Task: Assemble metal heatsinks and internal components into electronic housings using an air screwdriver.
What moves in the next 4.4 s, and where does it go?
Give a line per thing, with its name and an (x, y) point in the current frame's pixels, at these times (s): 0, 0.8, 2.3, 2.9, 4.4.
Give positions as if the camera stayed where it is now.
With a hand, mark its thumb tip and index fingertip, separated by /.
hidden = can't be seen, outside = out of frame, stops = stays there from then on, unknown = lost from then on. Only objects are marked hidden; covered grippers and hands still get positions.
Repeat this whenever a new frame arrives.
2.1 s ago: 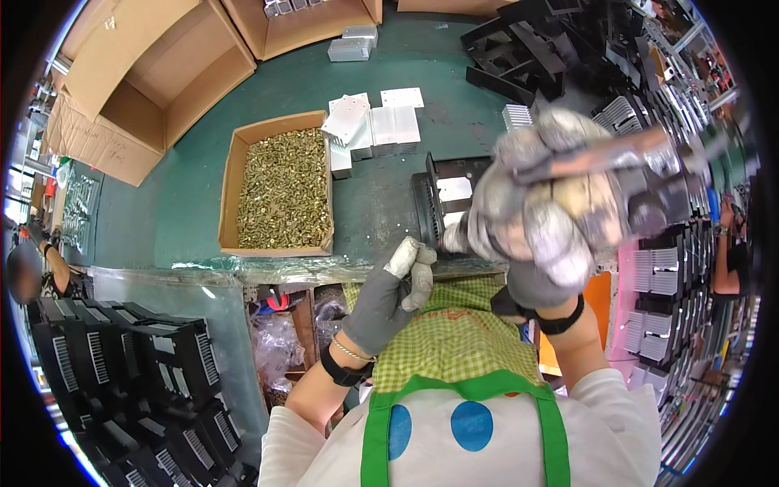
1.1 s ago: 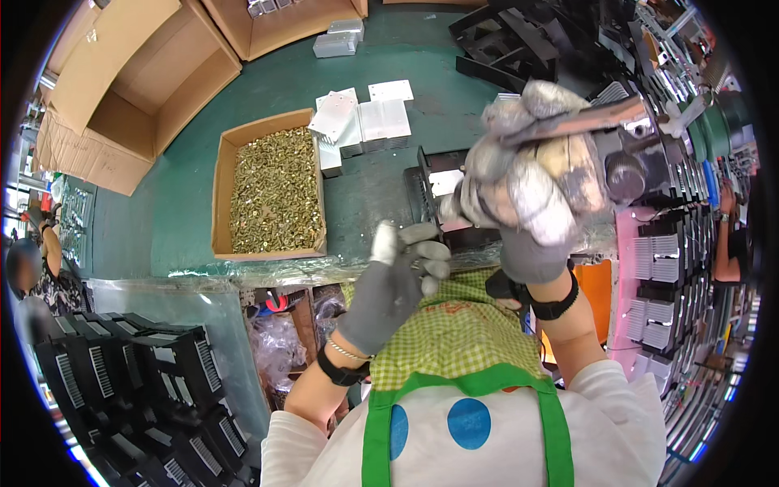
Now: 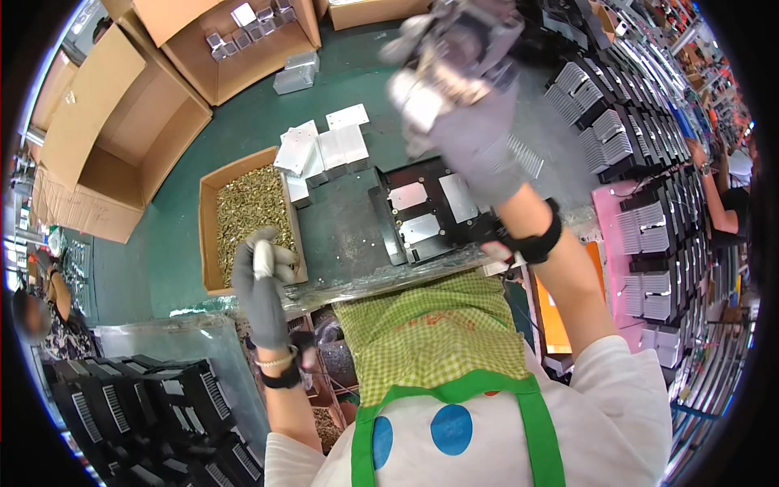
air screwdriver: (465, 49) (397, 52) stops
black housing with heatsinks: (433, 209) (438, 206) (176, 404) (193, 404) (193, 404)
small aluminium heatsink: (296, 150) (296, 150) (296, 150) (296, 150) (413, 220)
left hand: (271, 251)/(277, 235) (393, 206)/(390, 186) (232, 364)/(245, 347) (264, 283)/(293, 260) (396, 232)/(376, 197)
right hand: (405, 97)/(407, 61) (467, 120)/(450, 138) (179, 399)/(173, 403) (313, 174)/(310, 127) (420, 250)/(397, 216)

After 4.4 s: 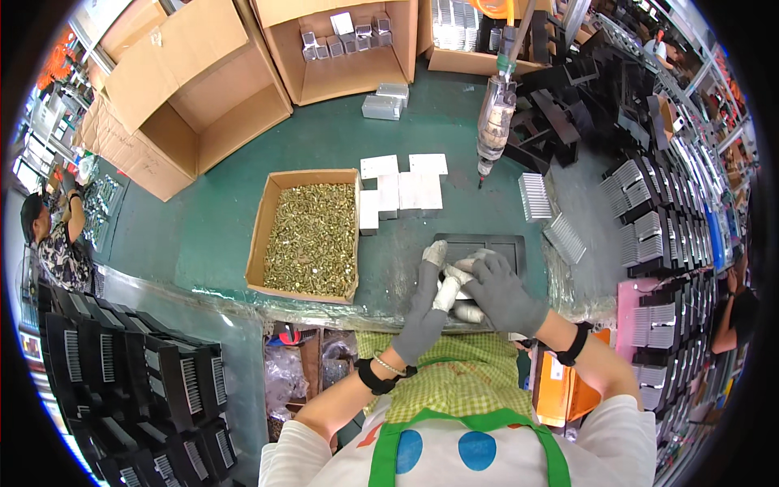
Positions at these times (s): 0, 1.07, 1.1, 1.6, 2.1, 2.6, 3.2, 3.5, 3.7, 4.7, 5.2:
small aluminium heatsink: (381, 108) (376, 118) (381, 126) (490, 244) (494, 245) (487, 252) (486, 253) (498, 254) stops
long finned aluminium heatsink: (534, 196) (534, 196) (534, 196) (534, 196) (534, 196) (534, 196) (535, 195) (537, 238) (521, 265) (505, 270) (505, 270)
left hand: (451, 283)/(440, 246) (376, 239)/(360, 212) (376, 239)/(360, 212) (467, 295)/(464, 258) (478, 280)/(477, 242) (470, 262)/(461, 230) (459, 248)/(455, 233) (482, 259)/(486, 234) (491, 267)/(493, 240) (481, 269)/(482, 235) (478, 271)/(482, 236)
right hand: (463, 303)/(451, 268) (386, 135)/(387, 94) (395, 149)/(395, 104) (498, 235)/(513, 233) (497, 225)/(508, 234) (490, 244)/(499, 257) (532, 215)/(548, 186) (558, 226)/(559, 217) (528, 233)/(529, 241) (541, 180)/(548, 157) (554, 147)/(570, 114)

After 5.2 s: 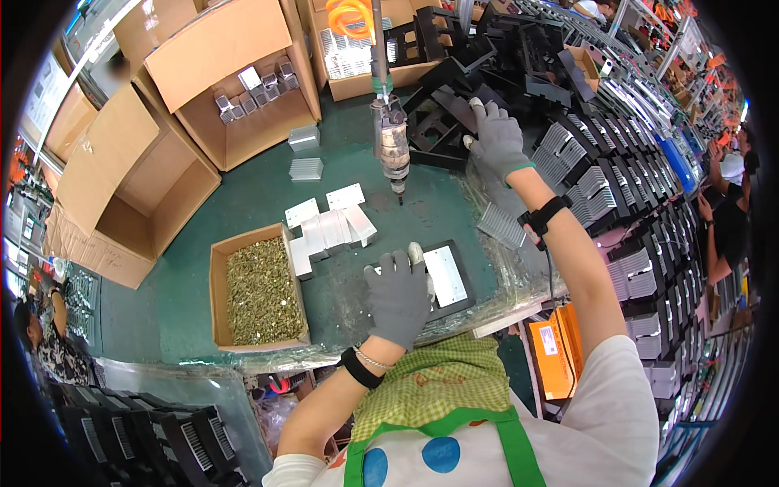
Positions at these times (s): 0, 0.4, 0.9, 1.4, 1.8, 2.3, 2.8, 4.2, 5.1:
black metal housing: (489, 103) (478, 75) (488, 151) (486, 216) (501, 231) (492, 235) (497, 221) (470, 217) (470, 217)
flat black assembly jig: (428, 284) (428, 284) (428, 284) (428, 284) (425, 286) (425, 286) (424, 287) (418, 297) (415, 300)
left hand: (421, 283)/(413, 250) (424, 278)/(414, 246) (420, 280)/(412, 247) (407, 271)/(398, 242) (389, 274)/(384, 261) (385, 273)/(386, 263) (384, 271)/(385, 261) (374, 291)/(362, 266) (369, 297)/(357, 270)
right hand: (470, 138)/(477, 101) (481, 99)/(471, 81) (531, 119)/(522, 91) (525, 181)/(514, 167) (539, 201)/(529, 194) (531, 206)/(522, 202) (533, 208)/(524, 201) (394, 277)/(377, 259) (369, 261)/(366, 251)

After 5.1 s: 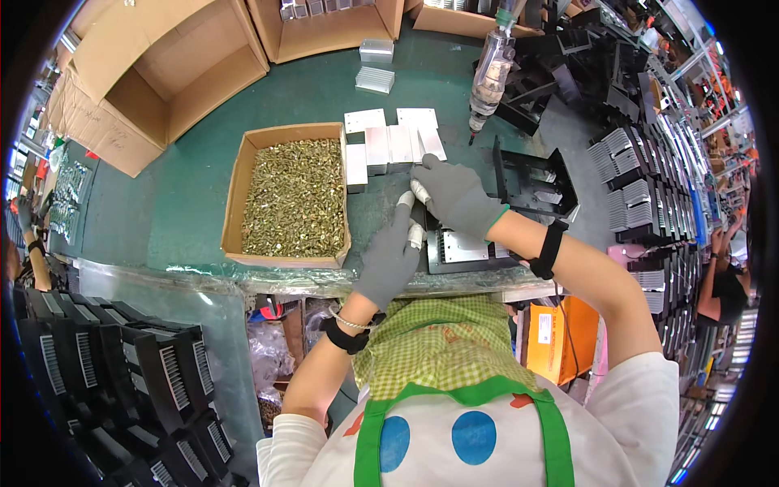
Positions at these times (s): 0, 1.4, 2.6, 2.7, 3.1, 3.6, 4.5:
black metal housing: (534, 180) (534, 180) (505, 184) (490, 193) (482, 220) (473, 231) (481, 230)
left hand: (417, 230)/(408, 198) (443, 249)/(442, 215) (452, 269)/(442, 223) (459, 267)/(446, 218) (437, 246)/(441, 215) (461, 237)/(423, 188) (463, 235)/(433, 189)
right hand: (424, 191)/(423, 180) (443, 188)/(448, 186) (550, 224)/(536, 217) (528, 249)/(513, 232) (523, 190)/(524, 164) (515, 248)/(527, 232) (518, 248)/(531, 221)

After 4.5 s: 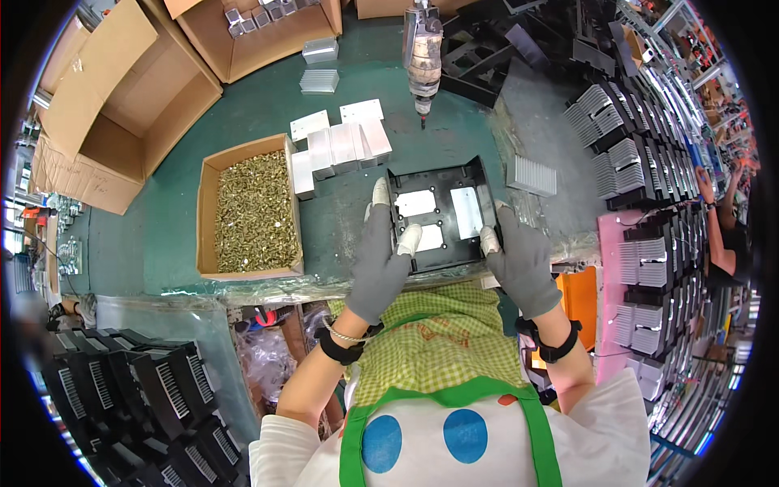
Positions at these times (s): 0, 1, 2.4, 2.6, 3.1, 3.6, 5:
air screwdriver: (424, 58) (424, 58) (574, 154) (602, 214) (562, 284) (557, 261) (503, 248)
black metal housing: (439, 219) (440, 220) (432, 228) (432, 228) (432, 228) (434, 228) (419, 231)
handful of brass screws: hidden hidden (256, 246) (375, 312) (422, 319) (418, 307) (416, 305)
left hand: (417, 228)/(383, 184) (413, 233)/(379, 188) (248, 224)/(265, 226) (372, 295)/(393, 290) (428, 287)/(444, 312) (414, 260)/(448, 286) (414, 267)/(442, 283)
right hand: (486, 232)/(497, 202) (497, 231)/(497, 212) (567, 160)/(544, 132) (604, 210)/(585, 166) (528, 328)/(524, 239) (552, 247)/(520, 186) (479, 260)/(460, 231)

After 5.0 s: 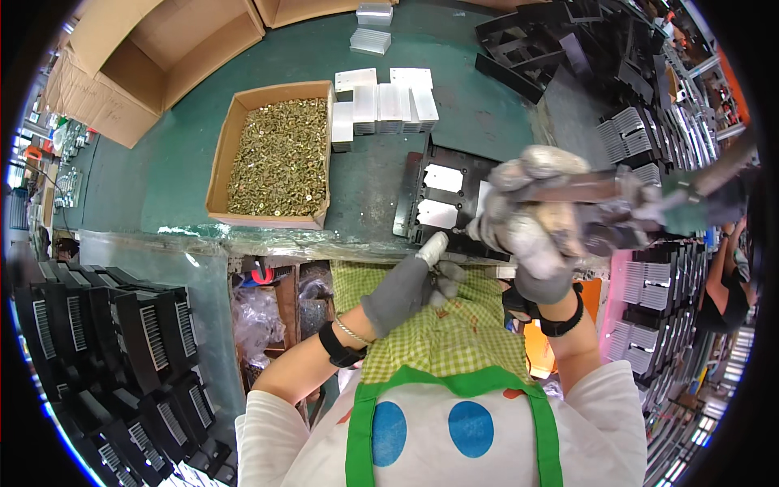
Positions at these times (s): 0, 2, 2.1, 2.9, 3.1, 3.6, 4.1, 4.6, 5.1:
air screwdriver: (570, 217) (596, 274) (596, 276) (590, 243) (580, 237) (553, 241) (528, 255) (572, 271) (606, 278)
black metal housing: (460, 201) (472, 199) (472, 199) (466, 200) (467, 199) (476, 186) stops
handful of brass screws: (435, 280) (449, 294) (449, 294) (447, 286) (448, 285) (455, 303) (421, 298) (428, 286) (449, 286)
left hand: (441, 239)/(463, 262) (460, 257)/(473, 284) (459, 257)/(473, 285) (454, 243)/(477, 271) (455, 243)/(477, 271) (469, 289)/(481, 287) (425, 276)/(445, 278) (430, 260)/(451, 266) (460, 254)/(475, 270)
right hand: (534, 231)/(519, 199) (556, 297)/(556, 225) (554, 297)/(554, 227) (544, 242)/(558, 193) (513, 245)/(536, 194) (482, 252)/(494, 199) (492, 259)/(471, 229) (539, 274)/(517, 235) (605, 278)/(582, 228)

